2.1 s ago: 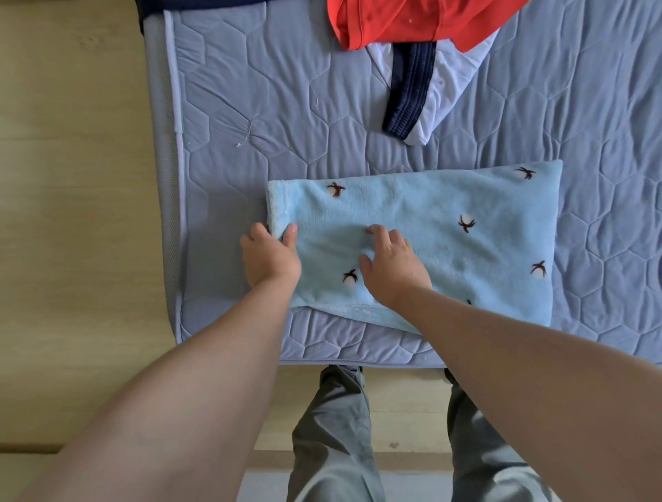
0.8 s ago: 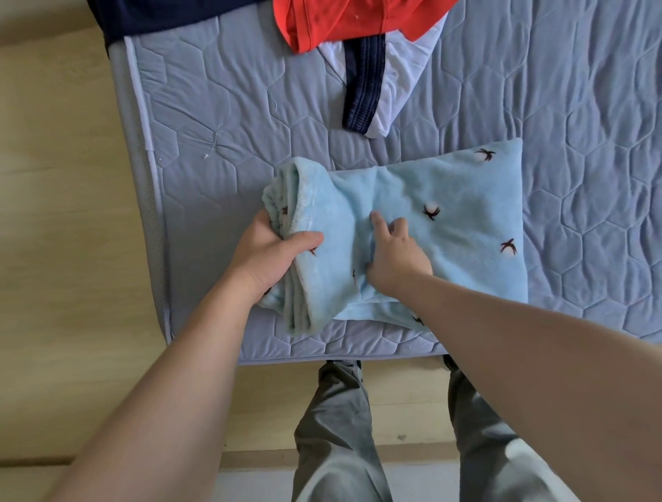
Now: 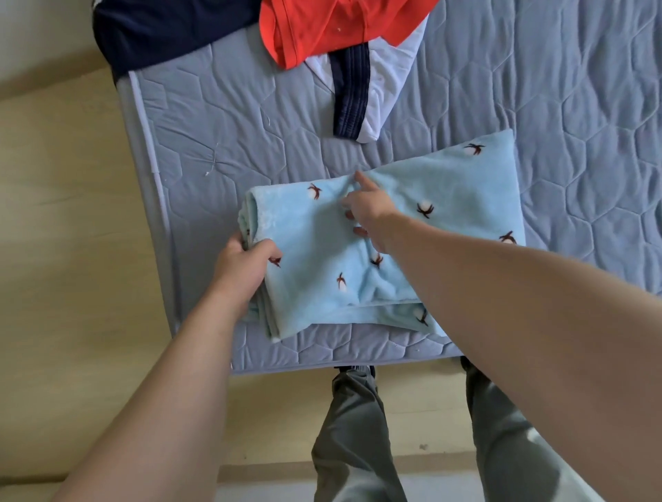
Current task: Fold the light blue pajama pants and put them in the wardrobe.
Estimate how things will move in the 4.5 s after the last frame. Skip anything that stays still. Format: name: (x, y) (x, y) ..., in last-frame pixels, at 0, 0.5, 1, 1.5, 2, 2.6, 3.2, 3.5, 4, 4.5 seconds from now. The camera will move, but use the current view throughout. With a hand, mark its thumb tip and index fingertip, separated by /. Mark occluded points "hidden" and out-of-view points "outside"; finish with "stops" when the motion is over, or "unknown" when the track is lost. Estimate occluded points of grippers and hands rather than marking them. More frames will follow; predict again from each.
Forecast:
light blue pajama pants: (381, 246) (364, 247) (372, 248) (412, 252) (486, 235) (473, 229) outside hidden hidden hidden
left hand: (276, 252)/(270, 243) (268, 262)/(268, 253) (273, 261)/(268, 248) (363, 234)/(348, 219) (464, 176)/(474, 200) (421, 244)/(433, 250) outside/(146, 444) unknown
right hand: (346, 202)/(354, 173) (369, 172)/(362, 174) (384, 306)/(377, 310) (371, 206)/(360, 221) (507, 193)/(500, 186) (509, 224)/(498, 232) (163, 390)/(251, 323) unknown

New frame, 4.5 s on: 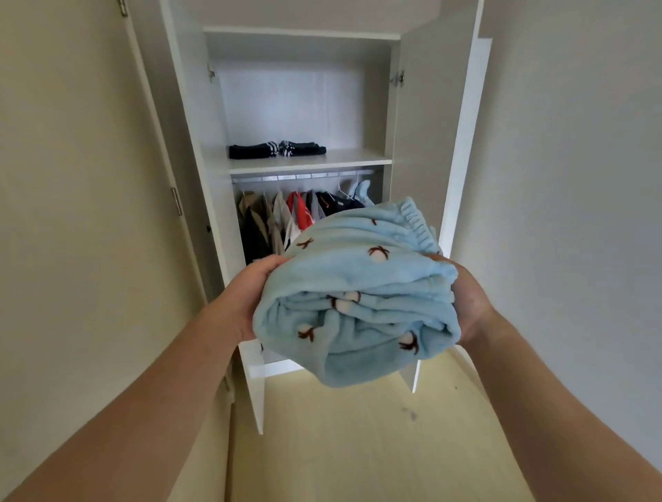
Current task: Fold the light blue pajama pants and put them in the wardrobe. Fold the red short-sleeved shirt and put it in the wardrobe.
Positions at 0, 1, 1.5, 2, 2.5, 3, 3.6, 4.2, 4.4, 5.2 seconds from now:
light blue pajama pants: (357, 292) (353, 139) (341, 123) (348, 120) (351, 136) (347, 131) hidden hidden hidden hidden
left hand: (301, 270)/(313, 280) (325, 140)/(332, 135) (316, 128)/(319, 128) (326, 122)/(322, 109) (347, 149)/(351, 137) (346, 142)/(350, 139) (395, 173)/(390, 182) (551, 329)/(520, 333) outside/(636, 449) outside
right hand: (409, 254)/(396, 253) (375, 129)/(368, 129) (353, 112)/(354, 115) (355, 115)/(364, 125) (355, 138)/(355, 145) (365, 132)/(361, 138) (423, 170)/(409, 176) (595, 375)/(559, 352) outside unknown

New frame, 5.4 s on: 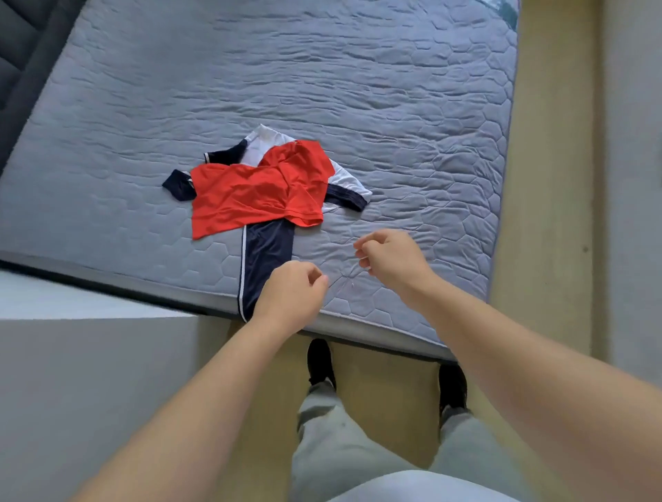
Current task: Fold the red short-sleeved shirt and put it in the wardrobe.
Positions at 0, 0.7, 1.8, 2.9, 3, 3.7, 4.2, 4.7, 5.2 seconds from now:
red short-sleeved polo shirt: (264, 189) (264, 189) (310, 237) (534, 185) (536, 167) (550, 240) (496, 226) (525, 195) (543, 266)
left hand: (322, 275)/(324, 284) (309, 244)/(315, 230) (260, 144)/(278, 123) outside/(612, 198) (559, 214)/(562, 183) unknown
right hand: (369, 246)/(352, 249) (333, 248)/(336, 242) (329, 277)/(349, 235) outside unknown

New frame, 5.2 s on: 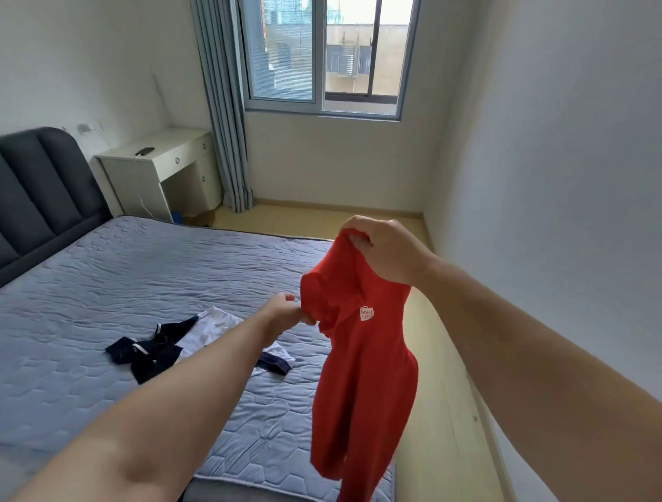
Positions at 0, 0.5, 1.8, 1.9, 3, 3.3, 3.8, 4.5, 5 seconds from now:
red short-sleeved polo shirt: (362, 357) (361, 358) (319, 365) (317, 383) (330, 360) (333, 336) (337, 348) (333, 357) (335, 352)
left hand: (315, 324)/(307, 302) (294, 286)/(302, 286) (291, 311)/(267, 324) (288, 330)/(258, 338) (296, 324)/(294, 322) (304, 305)/(305, 303) (335, 332)/(333, 329) (374, 367)/(367, 361) (374, 376)/(373, 372)
right hand: (354, 234)/(341, 233) (386, 253)/(390, 255) (369, 308)/(373, 323) (359, 322)/(370, 335) (356, 328)/(360, 325) (352, 309)/(357, 308) (359, 326)/(364, 330) (379, 345)/(386, 350) (379, 331)/(387, 332)

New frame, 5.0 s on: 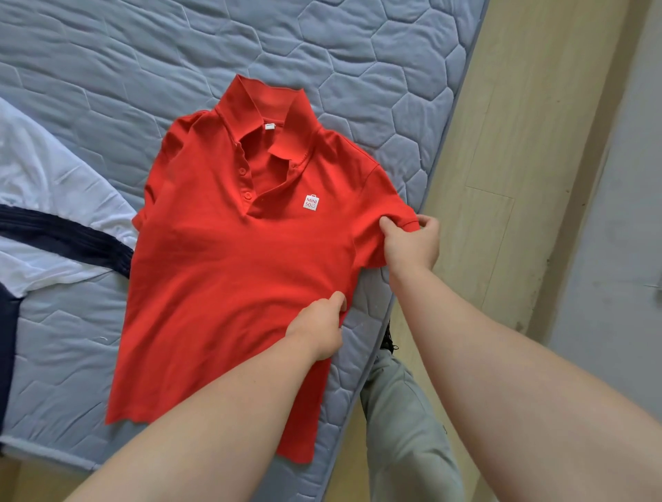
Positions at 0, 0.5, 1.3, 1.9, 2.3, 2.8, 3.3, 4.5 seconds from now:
red short-sleeved polo shirt: (246, 269) (242, 269) (245, 286) (252, 282) (255, 280) (250, 287) (248, 279) (243, 288)
left hand: (338, 326)/(340, 310) (315, 383)/(296, 372) (319, 438)/(327, 431) (344, 258)/(344, 216) (351, 268)/(359, 207) (332, 225)/(326, 220) (301, 246)/(293, 237) (160, 214)/(155, 213)
right hand: (382, 218)/(407, 219) (406, 217)/(413, 215) (421, 224)/(424, 215) (419, 238)/(425, 235) (375, 270)/(373, 257) (331, 287)/(315, 264) (338, 301)/(346, 250) (274, 272)/(267, 237)

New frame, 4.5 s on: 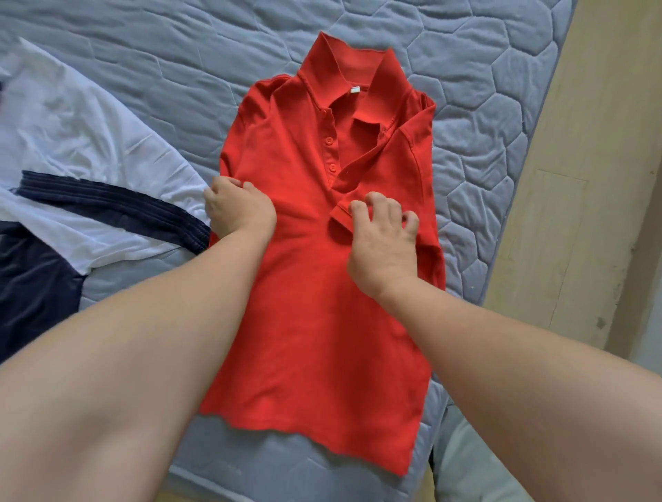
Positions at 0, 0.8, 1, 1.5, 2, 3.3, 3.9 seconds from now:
red short-sleeved polo shirt: (326, 264) (313, 256) (316, 253) (308, 251) (305, 258) (328, 263) (324, 254)
left hand: (239, 182)/(231, 182) (153, 134)/(146, 139) (175, 125)/(182, 147) (189, 148)/(192, 161) (244, 214)/(244, 208) (274, 231)/(279, 227) (238, 202)/(236, 203)
right hand: (365, 245)/(356, 206) (261, 220)/(260, 186) (254, 213)/(262, 191) (250, 148)/(255, 146) (238, 154)/(228, 149) (320, 210)/(320, 191) (284, 126)/(298, 141)

